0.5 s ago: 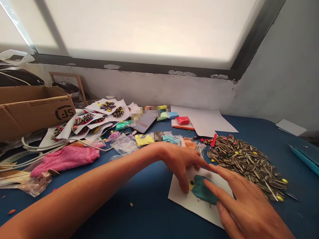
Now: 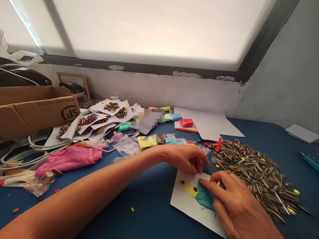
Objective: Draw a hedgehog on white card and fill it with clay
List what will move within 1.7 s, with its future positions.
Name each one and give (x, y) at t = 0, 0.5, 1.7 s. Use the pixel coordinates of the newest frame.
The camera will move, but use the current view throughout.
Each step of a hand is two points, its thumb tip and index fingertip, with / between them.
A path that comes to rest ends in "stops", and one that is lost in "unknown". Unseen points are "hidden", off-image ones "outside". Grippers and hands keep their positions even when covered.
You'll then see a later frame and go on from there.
left hand: (195, 173)/(210, 171) (193, 174)/(208, 175) (191, 175)/(206, 179)
right hand: (215, 194)/(200, 184) (219, 196)/(199, 183) (232, 198)/(213, 187)

